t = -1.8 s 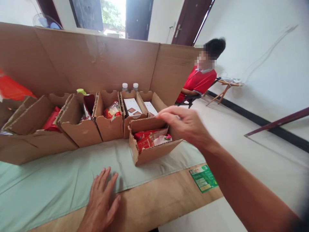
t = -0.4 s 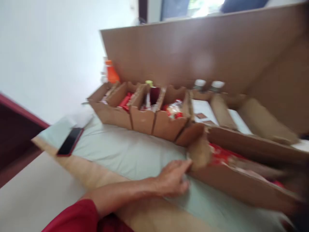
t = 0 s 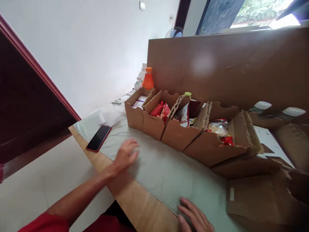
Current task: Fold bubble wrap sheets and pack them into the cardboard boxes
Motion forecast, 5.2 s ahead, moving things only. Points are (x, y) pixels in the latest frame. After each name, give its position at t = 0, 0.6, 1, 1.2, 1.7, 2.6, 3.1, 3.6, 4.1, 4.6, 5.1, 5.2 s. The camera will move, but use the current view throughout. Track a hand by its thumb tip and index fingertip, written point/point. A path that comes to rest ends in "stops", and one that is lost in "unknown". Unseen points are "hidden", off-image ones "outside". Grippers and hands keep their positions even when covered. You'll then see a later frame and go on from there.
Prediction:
bubble wrap sheet: (110, 115) (115, 127) (175, 209) (190, 219) (174, 208) (178, 217) (174, 218) (174, 203) (174, 202) (170, 200) (177, 205) (175, 199)
left hand: (137, 153)/(140, 147) (121, 139)/(125, 139) outside/(175, 231) (165, 206)/(176, 209) (165, 196)/(173, 183) (157, 185)/(159, 182) (178, 185)/(188, 174) (158, 216)/(168, 206) (160, 220)/(168, 209) (157, 201)/(164, 194) (166, 197)/(173, 193) (166, 192)/(169, 185)

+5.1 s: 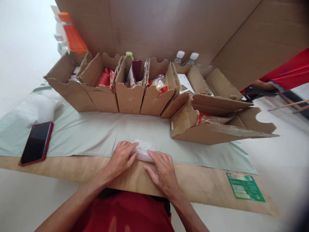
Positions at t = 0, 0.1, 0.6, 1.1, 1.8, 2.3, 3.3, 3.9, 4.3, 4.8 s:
cardboard box with red snack packets: (218, 124) (218, 124) (218, 124) (218, 124) (224, 128) (224, 124) (227, 146) (253, 148) (257, 136) (240, 105)
bubble wrap sheet: (143, 151) (141, 149) (148, 162) (308, 137) (240, 131) (215, 128) (215, 128) (215, 128) hidden hidden
left hand: (135, 151)/(138, 145) (133, 148)/(135, 142) (148, 162)/(145, 158) (203, 134)/(217, 126) (200, 135)/(213, 138) (183, 137)/(180, 115) (188, 179)/(187, 145) (186, 168)/(197, 154) (189, 174)/(195, 161) (186, 174)/(194, 160)
right hand: (148, 161)/(146, 151) (149, 156)/(147, 148) (157, 171)/(157, 156) outside (202, 124)/(199, 129) (281, 134)/(280, 128) (267, 160)/(251, 146) (236, 175)/(245, 161) (239, 154)/(242, 150) (232, 118)/(232, 115)

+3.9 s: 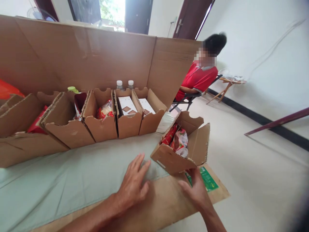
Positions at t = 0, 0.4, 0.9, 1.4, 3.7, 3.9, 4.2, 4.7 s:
cardboard box with red snack packets: (182, 145) (184, 134) (170, 112) (163, 110) stops
cardboard box with white carton: (150, 111) (150, 111) (150, 111) (150, 111) (135, 181) (135, 163) (134, 152) (125, 148)
left hand: (145, 185)/(151, 165) (151, 190)/(154, 172) (150, 191)/(154, 172) (152, 189)/(154, 172) outside/(111, 225) (104, 215)/(104, 191) (107, 196)/(104, 170) (100, 176)/(99, 163)
right hand: (180, 174)/(186, 156) (180, 151)/(183, 146) (169, 123)/(170, 119) (173, 120)/(174, 112) unknown

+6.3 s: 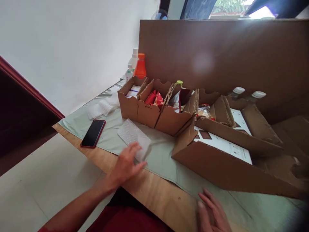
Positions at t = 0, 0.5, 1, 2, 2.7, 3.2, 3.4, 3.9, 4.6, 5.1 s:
bubble wrap sheet: (134, 137) (149, 152) (153, 160) (152, 177) (152, 167) (153, 166) (155, 160) (156, 158) (154, 160) (155, 161)
left hand: (140, 159)/(141, 149) (130, 147)/(131, 142) (128, 140)/(129, 134) (146, 186)/(153, 183) (127, 197)/(140, 190) (133, 185)/(138, 189) (139, 171)/(140, 175) (142, 168)/(143, 162) (143, 171)/(147, 163) (145, 165)/(148, 159)
right hand: (200, 204)/(198, 195) (170, 169)/(162, 158) (173, 175)/(168, 162) (144, 148)/(144, 141) (150, 202)/(143, 195) (150, 207)/(153, 182) (157, 181)/(157, 166) (158, 185)/(151, 178) (159, 180)/(153, 173) (159, 177)/(154, 169)

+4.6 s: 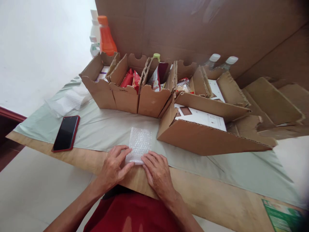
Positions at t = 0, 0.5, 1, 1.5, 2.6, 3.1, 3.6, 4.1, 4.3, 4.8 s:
cardboard box with white carton: (209, 128) (209, 128) (209, 128) (209, 128) (209, 128) (209, 128) (205, 158) (236, 163) (284, 189) (263, 178)
bubble wrap sheet: (139, 146) (140, 147) (136, 150) (144, 161) (232, 129) outside stops
left hand: (130, 160)/(132, 151) (131, 153)/(133, 146) (125, 151)/(126, 145) (138, 166)/(141, 160) (155, 170)/(159, 166) (157, 143)/(156, 129) (167, 168)/(160, 146) (191, 168)/(183, 141) (220, 167)/(223, 142) (230, 165)/(220, 142)
right hand: (146, 164)/(140, 159) (147, 160)/(141, 154) (142, 157)/(137, 151) (148, 172)/(146, 163) (247, 125)/(237, 126) outside/(301, 140) (230, 187)/(226, 173) (275, 201)/(264, 182) (298, 227)/(301, 212) (274, 216)/(276, 203)

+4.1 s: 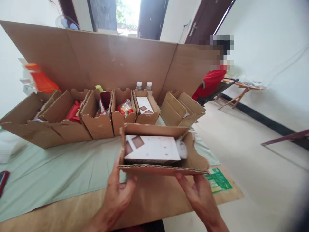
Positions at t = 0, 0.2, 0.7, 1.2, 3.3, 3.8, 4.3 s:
cardboard box with white carton: (159, 153) (187, 157) (186, 155) (184, 146) (168, 110) stops
cardboard box with white carton: (146, 108) (146, 108) (146, 108) (146, 108) (145, 110) (162, 150) (170, 157)
left hand: (132, 171)/(124, 151) (154, 160)/(152, 140) (165, 155)/(157, 140) (168, 155)/(164, 141) (66, 231)/(95, 200) (112, 208)/(124, 188) (142, 157)/(138, 139)
right hand: (177, 169)/(176, 158) (194, 180)/(197, 168) (196, 179)/(198, 169) (184, 168)/(185, 164) (146, 118)/(142, 113) (189, 174)/(181, 173) (177, 182)/(181, 170)

